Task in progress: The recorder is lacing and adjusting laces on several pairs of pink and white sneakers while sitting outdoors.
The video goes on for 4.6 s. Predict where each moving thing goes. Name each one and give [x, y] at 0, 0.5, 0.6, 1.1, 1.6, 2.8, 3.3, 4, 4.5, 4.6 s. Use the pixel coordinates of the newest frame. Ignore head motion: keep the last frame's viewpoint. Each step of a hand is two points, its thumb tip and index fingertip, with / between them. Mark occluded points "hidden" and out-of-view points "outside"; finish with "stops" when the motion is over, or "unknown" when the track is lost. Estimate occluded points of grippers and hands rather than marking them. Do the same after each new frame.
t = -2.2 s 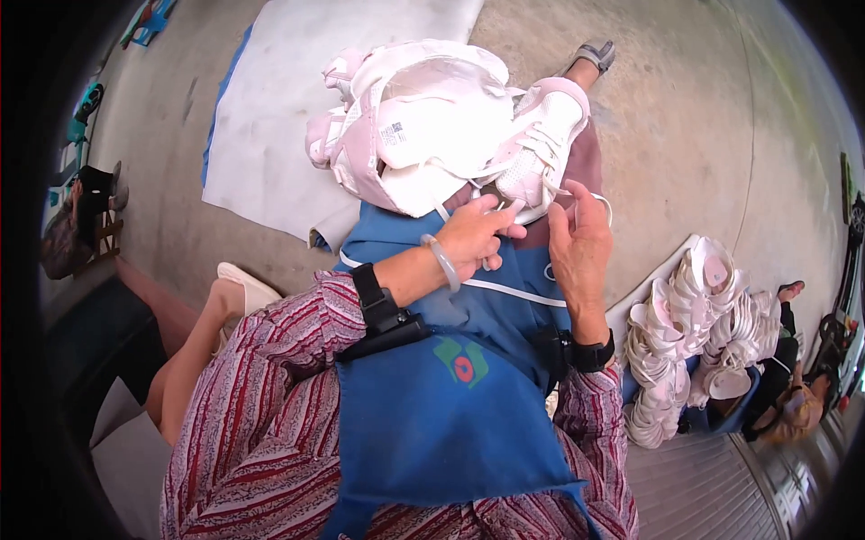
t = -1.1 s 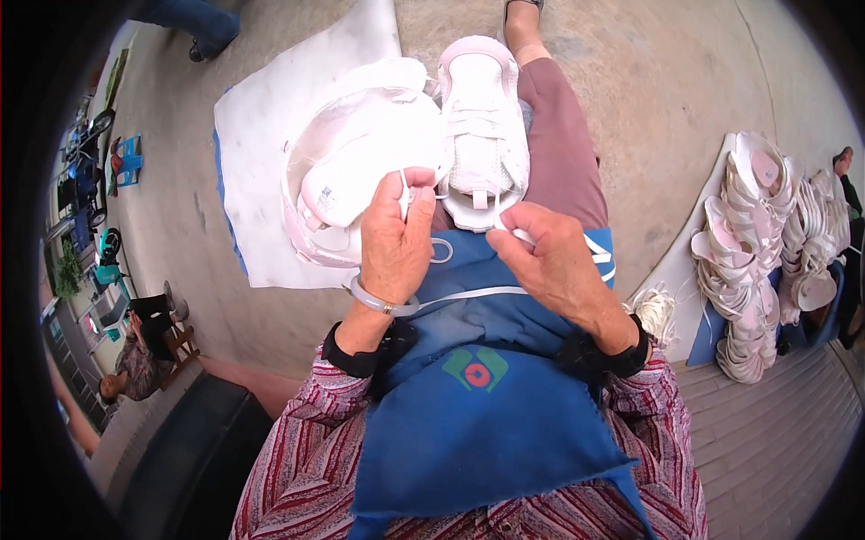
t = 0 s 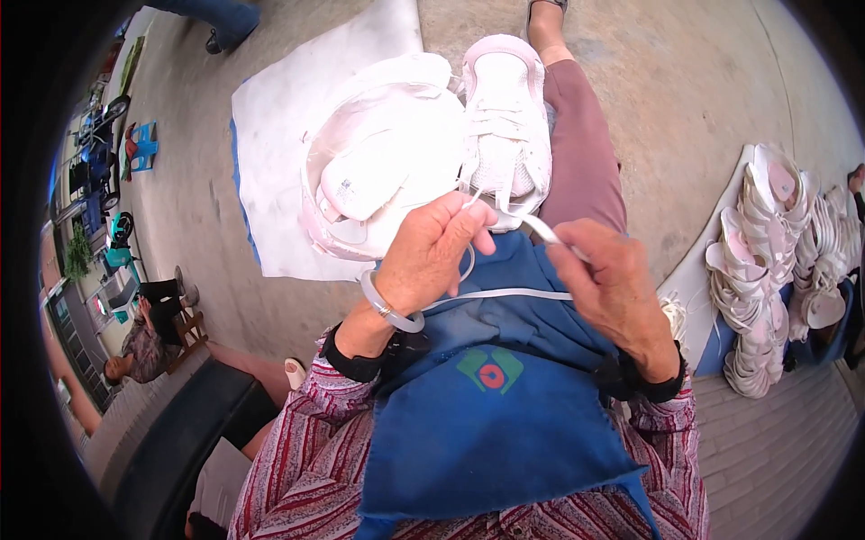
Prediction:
white shoelace: [506, 173] [527, 154] [531, 153] [525, 146] [487, 141] [517, 148] [518, 148] [523, 150] [508, 145] [506, 144]
left hand: [472, 206]/[481, 217] [500, 180]/[503, 202] [497, 179]/[500, 201] [502, 183]/[508, 204] [454, 216]/[475, 228] [484, 162]/[481, 156] [492, 157]/[491, 144] [500, 195]/[508, 186] [491, 162]/[508, 149] [490, 162]/[508, 149]
right hand: [558, 250]/[563, 243] [630, 184]/[626, 155] [595, 181]/[588, 157] [535, 189]/[528, 211] [540, 177]/[545, 205] [503, 187]/[504, 210] [502, 183]/[503, 206] [579, 188]/[575, 175] [529, 164]/[525, 150] [528, 163]/[525, 152]

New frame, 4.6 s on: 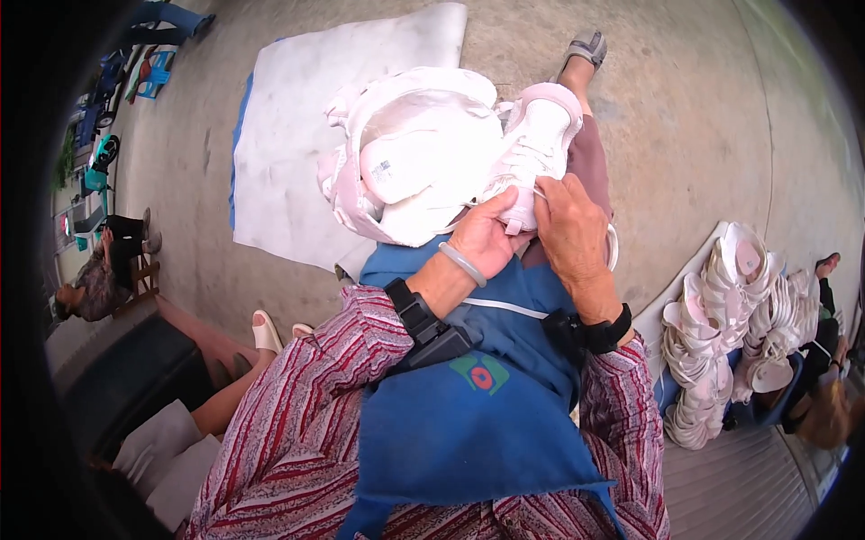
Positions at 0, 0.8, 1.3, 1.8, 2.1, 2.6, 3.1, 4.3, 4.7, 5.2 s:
pink and white sneaker: [534, 154] [533, 154] [534, 166] [533, 153] [539, 161] [518, 143] [540, 135] [550, 125] [544, 127] [531, 132]
white shoelace: [530, 175] [583, 248] [546, 203] [542, 183] [543, 185] [515, 157] [531, 149] [545, 132] [538, 135] [519, 152]
left hand: [510, 187]/[525, 181] [560, 195]/[583, 219] [579, 276]/[568, 295] [525, 227]/[522, 226] [504, 182]/[510, 172] [486, 180]/[491, 169] [509, 180]/[506, 171] [542, 139]/[528, 127] [526, 138]/[521, 130] [492, 164]/[490, 162]
right hand: [543, 196]/[544, 187] [680, 460]/[672, 461] [559, 222]/[566, 211] [564, 200]/[568, 196] [560, 208]/[562, 201] [532, 187]/[531, 175] [526, 180]/[529, 161] [522, 137]/[527, 142] [532, 146]/[535, 151] [510, 162]/[521, 165]

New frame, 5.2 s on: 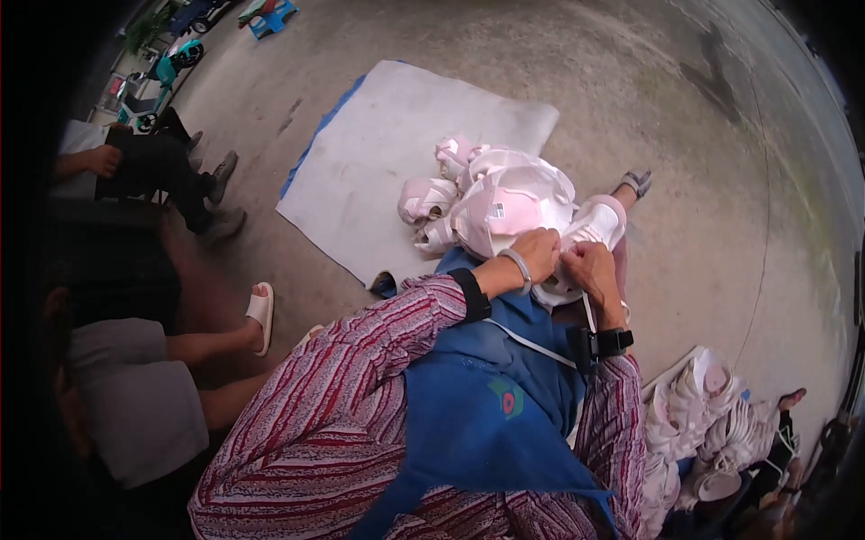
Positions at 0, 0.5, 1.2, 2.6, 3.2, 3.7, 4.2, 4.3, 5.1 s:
pink and white sneaker: [589, 238] [592, 247] [586, 256] [588, 264] [581, 259] [578, 255] [588, 251] stops
white shoelace: [576, 248] [581, 279] [580, 265] [586, 273] [579, 263] [566, 223] [582, 262] [581, 259] [592, 271]
left hand: [554, 250]/[552, 248] [555, 271]/[551, 268] [561, 252]/[575, 242] [574, 278]/[556, 277] [578, 235]/[565, 247] [502, 58]/[537, 67] [570, 297]/[560, 306] [569, 275]/[564, 284] [539, 177]/[542, 190]
right hand: [568, 254]/[572, 259] [572, 250]/[570, 254] [587, 291]/[592, 291] [584, 299]/[596, 288] [585, 297]/[596, 285] [580, 295]/[593, 283] [585, 296]/[597, 287] [583, 295]/[595, 287] [559, 300]/[551, 302]

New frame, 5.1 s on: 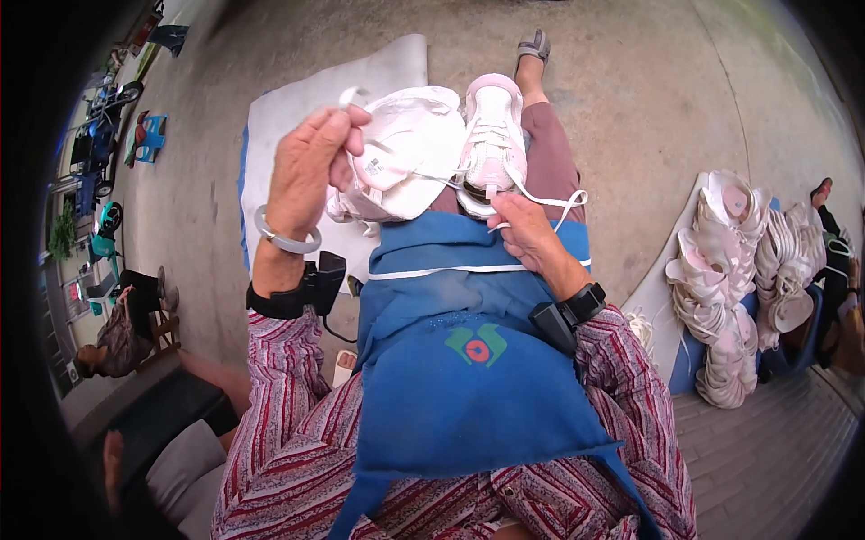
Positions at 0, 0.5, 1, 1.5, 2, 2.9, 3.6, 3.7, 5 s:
left hand: [341, 116]/[363, 122] [328, 87]/[357, 97] [468, 163]/[466, 169] [462, 167]/[458, 175] [461, 158]/[459, 160] [470, 161]/[466, 159] [475, 161]/[472, 160] [476, 163]/[474, 161] [483, 159]/[482, 151]
right hand: [493, 202]/[490, 209] [495, 169]/[494, 185] [493, 184]/[493, 204] stops

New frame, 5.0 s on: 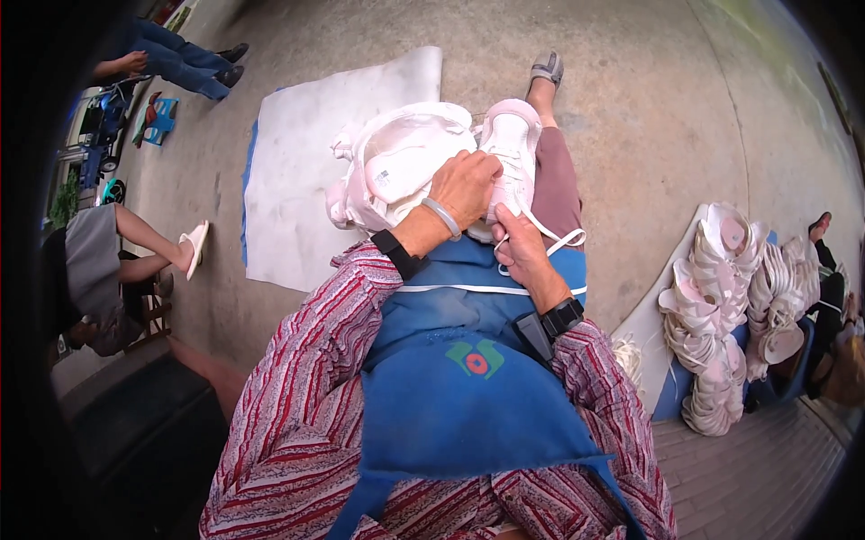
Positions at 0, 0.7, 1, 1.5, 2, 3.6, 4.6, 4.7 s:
white shoelace: [511, 178] [503, 167] [504, 164] [505, 166] [533, 191] [510, 175] stops
left hand: [494, 179]/[494, 171] [494, 214]/[500, 217] [493, 196]/[501, 199] [490, 189]/[501, 192] [498, 214]/[503, 219] [476, 178]/[478, 170] [474, 168]/[476, 162] [473, 168]/[470, 165]
right hand: [500, 205]/[499, 216] [526, 187]/[526, 186] [515, 182]/[516, 175] [514, 185]/[518, 180] [577, 218]/[577, 216] [515, 211]/[530, 199] [512, 230]/[512, 231] [532, 225]/[533, 218]

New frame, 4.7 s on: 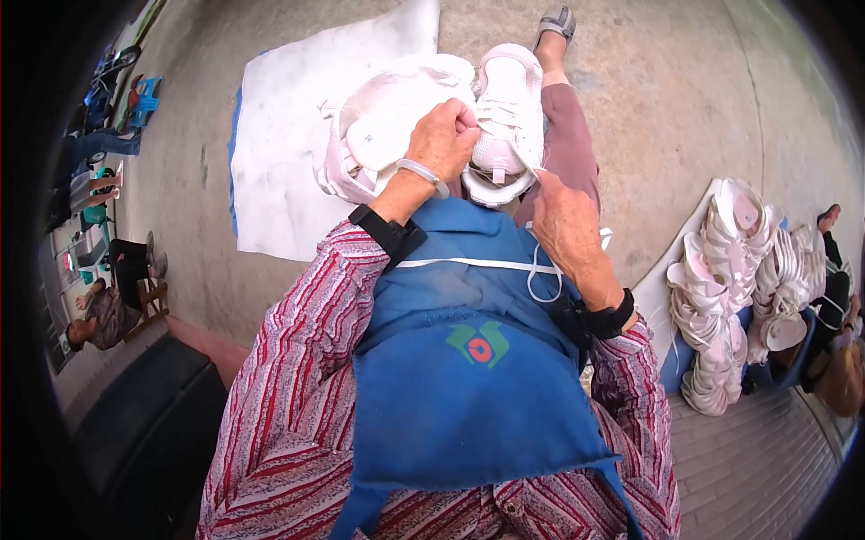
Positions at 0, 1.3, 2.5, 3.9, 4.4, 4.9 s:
white shoelace: [511, 143] [543, 166] [558, 171] [515, 143] [520, 132] [520, 130]
left hand: [474, 130]/[470, 125] [487, 161]/[497, 163] [497, 142]/[505, 133] [500, 156]/[514, 141] [499, 136]/[512, 134] [501, 141]/[511, 137]
right hand: [541, 195]/[541, 187] [563, 187]/[555, 190] [614, 183]/[621, 182] [536, 150]/[535, 143] [534, 149]/[534, 146] [526, 151]/[526, 151]

